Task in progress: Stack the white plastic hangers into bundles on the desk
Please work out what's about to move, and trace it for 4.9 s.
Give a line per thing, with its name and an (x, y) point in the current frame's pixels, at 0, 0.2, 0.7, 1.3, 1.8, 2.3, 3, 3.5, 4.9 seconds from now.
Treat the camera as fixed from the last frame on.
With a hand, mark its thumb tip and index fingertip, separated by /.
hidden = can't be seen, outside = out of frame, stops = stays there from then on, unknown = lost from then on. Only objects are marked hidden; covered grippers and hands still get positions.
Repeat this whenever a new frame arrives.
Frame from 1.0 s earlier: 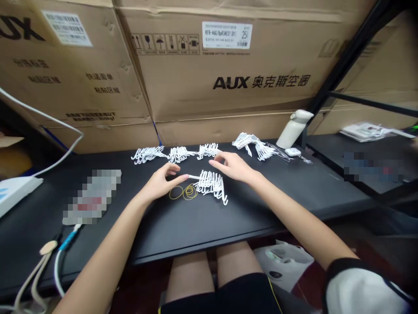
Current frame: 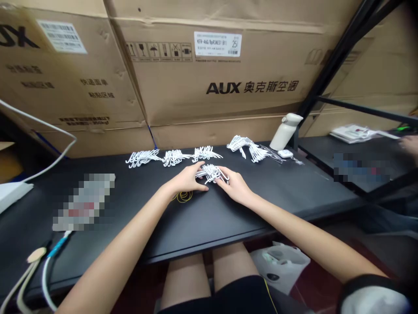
left hand: (209, 189)/(207, 163) (209, 183)/(206, 163) (212, 181)/(206, 162) (210, 179)/(208, 162) (208, 181)/(206, 164) (202, 175)/(205, 170) (201, 177)/(206, 172) (204, 179)/(206, 173) (203, 180)/(205, 172)
right hand: (216, 180)/(213, 170) (215, 175)/(209, 170) (215, 177)/(215, 163) (226, 175)/(226, 174) (224, 184)/(216, 168) (212, 178)/(206, 162) (212, 187)/(206, 163) (221, 185)/(223, 166) (219, 177)/(221, 167)

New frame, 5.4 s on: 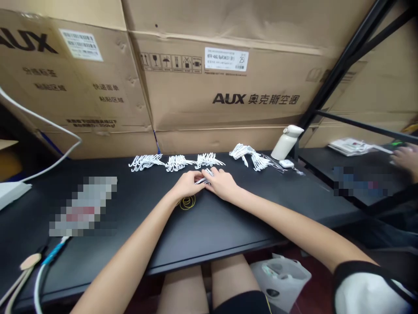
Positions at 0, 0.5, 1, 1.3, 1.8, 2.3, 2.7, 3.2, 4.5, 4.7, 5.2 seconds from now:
white plastic hanger bundle: (205, 178) (206, 170) (214, 175) (215, 179) (218, 174) (216, 175) (198, 176) (151, 187) (146, 176) (137, 177) (137, 177)
white plastic hanger bundle: (243, 150) (243, 150) (243, 150) (243, 150) (243, 150) (243, 150) (243, 150) (243, 150) (234, 157) (228, 150) (208, 163)
left hand: (204, 184)/(208, 181) (200, 160)/(203, 166) (215, 178)/(217, 169) (215, 180)/(220, 170) (204, 177)/(212, 165) (210, 179)/(214, 172) (195, 177)/(197, 169) (153, 189)/(154, 179) (154, 175)/(156, 168) (167, 172)/(168, 164) (204, 185)/(196, 164)
right hand: (204, 184)/(203, 172) (209, 165)/(205, 169) (217, 168)/(217, 175) (222, 175)/(218, 175) (236, 175)/(234, 176) (222, 184)/(218, 171) (200, 181)/(201, 174) (158, 190)/(161, 188) (237, 163)/(231, 152) (226, 158)/(227, 146) (212, 155)/(202, 162)

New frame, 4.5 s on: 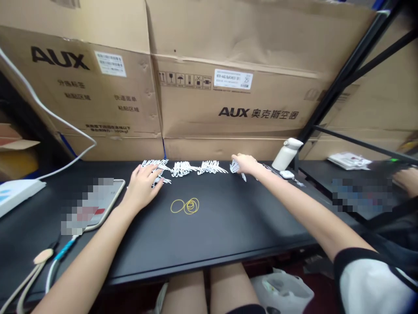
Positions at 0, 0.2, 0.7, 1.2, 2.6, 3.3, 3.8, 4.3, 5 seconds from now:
white plastic hanger bundle: (155, 180) (147, 181) stops
white plastic hanger bundle: (238, 166) (233, 159) (215, 169) (212, 178) (197, 189) (193, 182) stops
left hand: (162, 179)/(164, 172) (176, 177)/(177, 169) (210, 191)/(203, 170) (213, 191)/(212, 183) (205, 182)/(206, 183) (195, 174)/(190, 180) (193, 175)/(188, 180) (192, 174)/(186, 180) (188, 173)/(186, 174)
right hand: (240, 172)/(234, 161) (230, 166)/(231, 155) (218, 163)/(209, 169) (212, 170)/(209, 176) (199, 197)/(202, 199) (197, 201)/(197, 199) (196, 201)/(195, 199) (200, 200)/(200, 203) (197, 203)/(196, 202)

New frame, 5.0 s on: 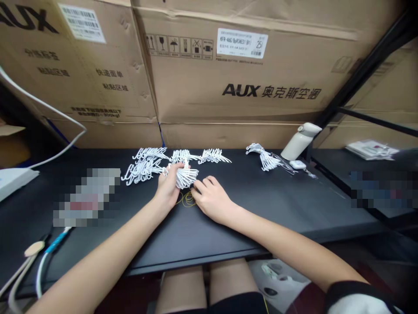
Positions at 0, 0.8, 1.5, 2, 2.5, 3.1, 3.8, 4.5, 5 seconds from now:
white plastic hanger bundle: (184, 177) (190, 181) (192, 182) (193, 181) (191, 181) (195, 182) (190, 176) (195, 180) (169, 164)
yellow rubber band: hidden hidden hidden hidden (210, 168) (204, 182) (212, 177) (210, 179) (210, 182)
left hand: (184, 163)/(182, 164) (189, 173)/(186, 171) (191, 178)/(184, 174) (198, 171)/(193, 161) (199, 173)/(189, 167) (204, 179)/(198, 167) (196, 175)/(198, 165) (201, 181)/(204, 167) (180, 158)/(170, 149)
right hand: (196, 195)/(195, 194) (207, 175)/(207, 179) (205, 177)/(204, 178) (203, 181)/(202, 183) (216, 169)/(216, 172) (205, 184)/(206, 181) (213, 177)/(214, 177) (212, 178)/(213, 172) (208, 179)/(209, 177)

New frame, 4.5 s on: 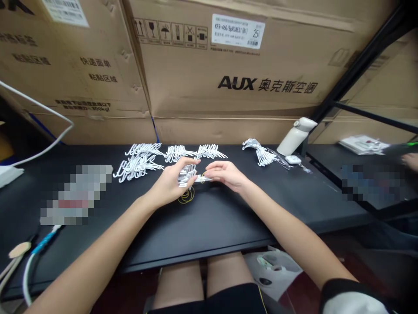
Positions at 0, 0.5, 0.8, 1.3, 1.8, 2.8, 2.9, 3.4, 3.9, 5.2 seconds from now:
white plastic hanger bundle: (189, 176) (161, 160) (161, 162) (162, 163) (155, 170) (144, 170) (146, 170) (161, 177) (165, 201) (165, 172)
bunch of yellow rubber bands: (186, 195) (186, 195) (186, 195) (186, 195) (186, 195) (188, 212) stops
yellow rubber band: (205, 174) (206, 178) (196, 197) (195, 195) (192, 202) hidden hidden hidden hidden hidden
left hand: (196, 177)/(199, 163) (173, 154)/(163, 145) (174, 155)/(164, 145) (175, 156)/(164, 148) (170, 157)/(163, 151) (168, 159)/(162, 156) (169, 160)/(163, 157) (184, 177)/(183, 171) (191, 189)/(199, 188) (181, 181)/(176, 160)
right hand: (207, 174)/(208, 168) (204, 175)/(205, 173) (190, 195)/(192, 188) (189, 190)/(189, 190) (188, 189)/(190, 190) (179, 219)/(190, 217) (181, 211)/(195, 213) (192, 164)/(187, 180) (193, 178)/(204, 186) (182, 174)/(191, 175)

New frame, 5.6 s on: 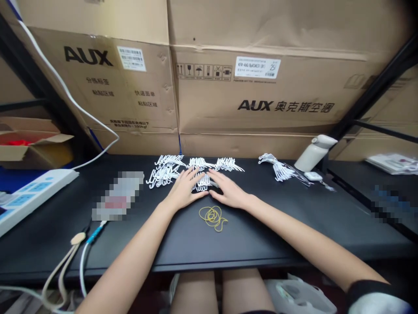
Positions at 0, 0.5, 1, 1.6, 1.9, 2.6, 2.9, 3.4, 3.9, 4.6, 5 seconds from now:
white plastic hanger bundle: (283, 171) (283, 171) (283, 171) (285, 166) (275, 167) (218, 174) (215, 175) (217, 177) (216, 183) (218, 183) (218, 186)
left hand: (208, 193)/(206, 175) (175, 178)/(174, 174) (176, 178)/(176, 177) (179, 175)/(178, 175) (187, 173)/(187, 174) unknown
right hand: (211, 192)/(205, 175) (209, 196)/(208, 175) (211, 193)/(209, 182) (266, 164)/(273, 156) (270, 170)/(276, 157) (225, 177)/(224, 167) (238, 170)/(236, 169) (230, 181)/(227, 179) (223, 191)/(223, 194) (221, 197)/(221, 200) (234, 166)/(235, 170)

